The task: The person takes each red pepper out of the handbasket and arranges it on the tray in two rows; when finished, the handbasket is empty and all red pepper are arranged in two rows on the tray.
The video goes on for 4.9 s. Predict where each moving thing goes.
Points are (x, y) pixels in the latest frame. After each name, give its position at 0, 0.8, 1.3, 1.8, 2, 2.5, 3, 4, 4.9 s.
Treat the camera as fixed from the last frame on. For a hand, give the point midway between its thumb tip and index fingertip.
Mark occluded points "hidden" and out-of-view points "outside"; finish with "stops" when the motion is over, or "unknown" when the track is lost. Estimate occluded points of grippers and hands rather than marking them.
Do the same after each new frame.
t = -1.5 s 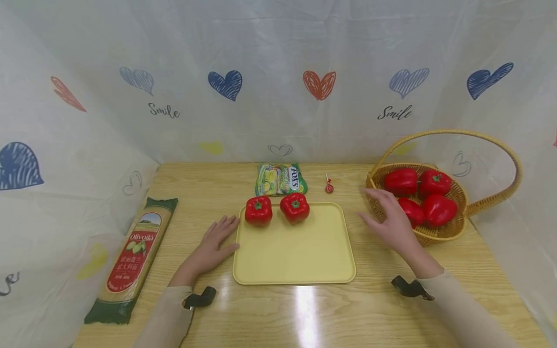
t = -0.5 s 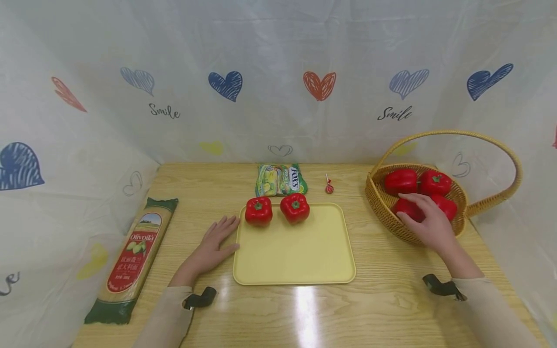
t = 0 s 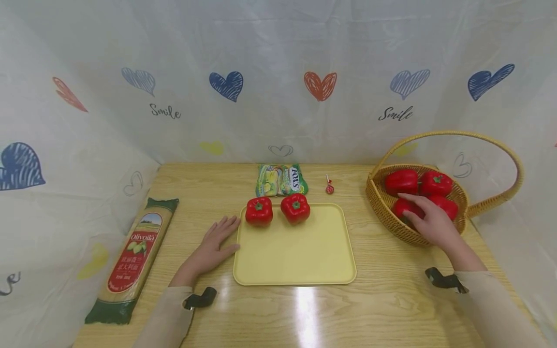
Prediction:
red bell pepper: (406, 209) (401, 207) (400, 205) (401, 203) (402, 203) (402, 203) (403, 202) (405, 201) (404, 196)
right hand: (402, 205) (408, 195) (408, 195) (401, 197) (400, 198) (400, 198) (400, 198) (404, 193) (401, 190)

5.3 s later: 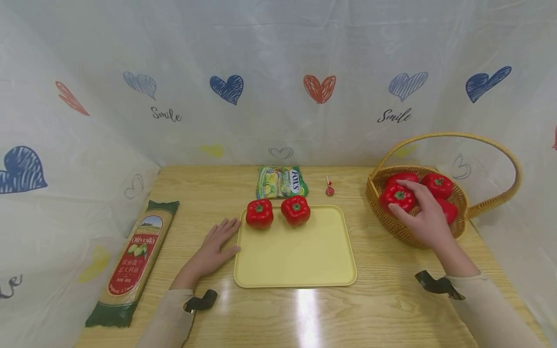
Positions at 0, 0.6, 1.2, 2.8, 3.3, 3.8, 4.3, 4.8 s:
red bell pepper: (398, 199) (383, 204) (368, 209) (334, 211) stops
right hand: (393, 194) (379, 201) (363, 207) (330, 207) (329, 206) (330, 206) (331, 206) (335, 206)

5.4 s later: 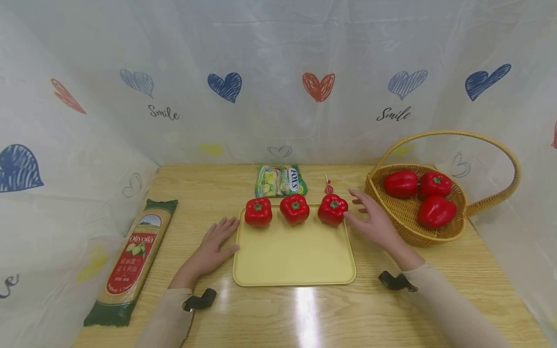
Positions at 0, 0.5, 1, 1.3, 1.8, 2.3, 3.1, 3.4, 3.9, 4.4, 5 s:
red bell pepper: (437, 212) (437, 212) (437, 212) (437, 212) (437, 212) (431, 211) (424, 214) (421, 213) (420, 212) (416, 209) (416, 209)
right hand: (345, 202) (360, 199) (380, 198) (393, 199) (416, 196) (433, 193) (424, 198) (422, 201) (419, 204) stops

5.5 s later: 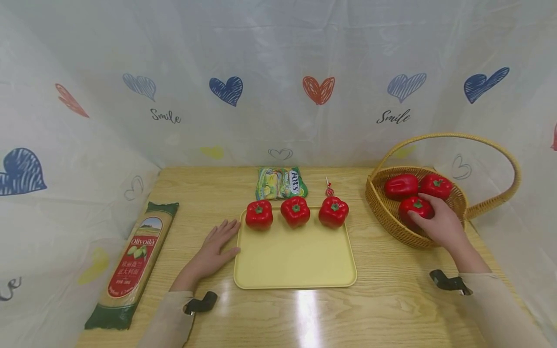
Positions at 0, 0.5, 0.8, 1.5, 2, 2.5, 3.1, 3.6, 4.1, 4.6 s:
red bell pepper: (415, 211) (415, 211) (415, 211) (415, 211) (415, 210) (416, 207) (414, 204) (412, 204) (409, 204) (403, 205)
right hand: (415, 204) (412, 205) (412, 206) (412, 206) (414, 204) (415, 202) (414, 200) (411, 199) (408, 199) (402, 202)

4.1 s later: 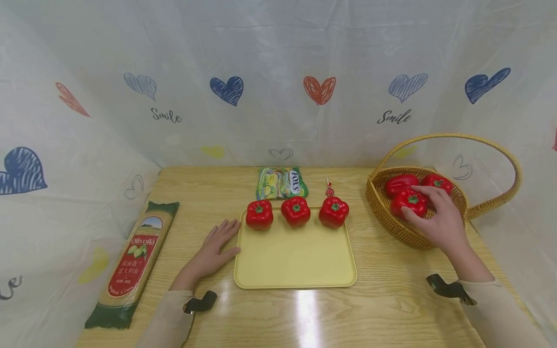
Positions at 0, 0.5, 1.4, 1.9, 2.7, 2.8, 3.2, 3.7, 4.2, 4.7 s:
red bell pepper: (409, 204) (404, 206) (381, 216) (367, 225) (340, 232) (336, 233) (319, 235) (303, 237) (286, 239) (270, 243)
right hand: (409, 199) (403, 202) (378, 216) (364, 224) (335, 233) (331, 234) (313, 237) (296, 238) (279, 241) (262, 245)

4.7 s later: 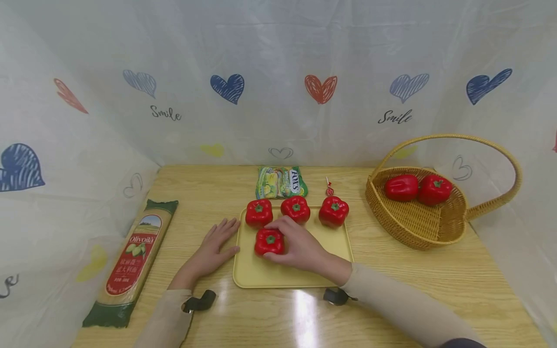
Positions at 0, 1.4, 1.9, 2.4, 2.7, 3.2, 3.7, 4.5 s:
red bell pepper: (270, 243) (258, 244) stops
right hand: (261, 244) (250, 247) (255, 244) (269, 240) (279, 236) (297, 231) (324, 222) (363, 204)

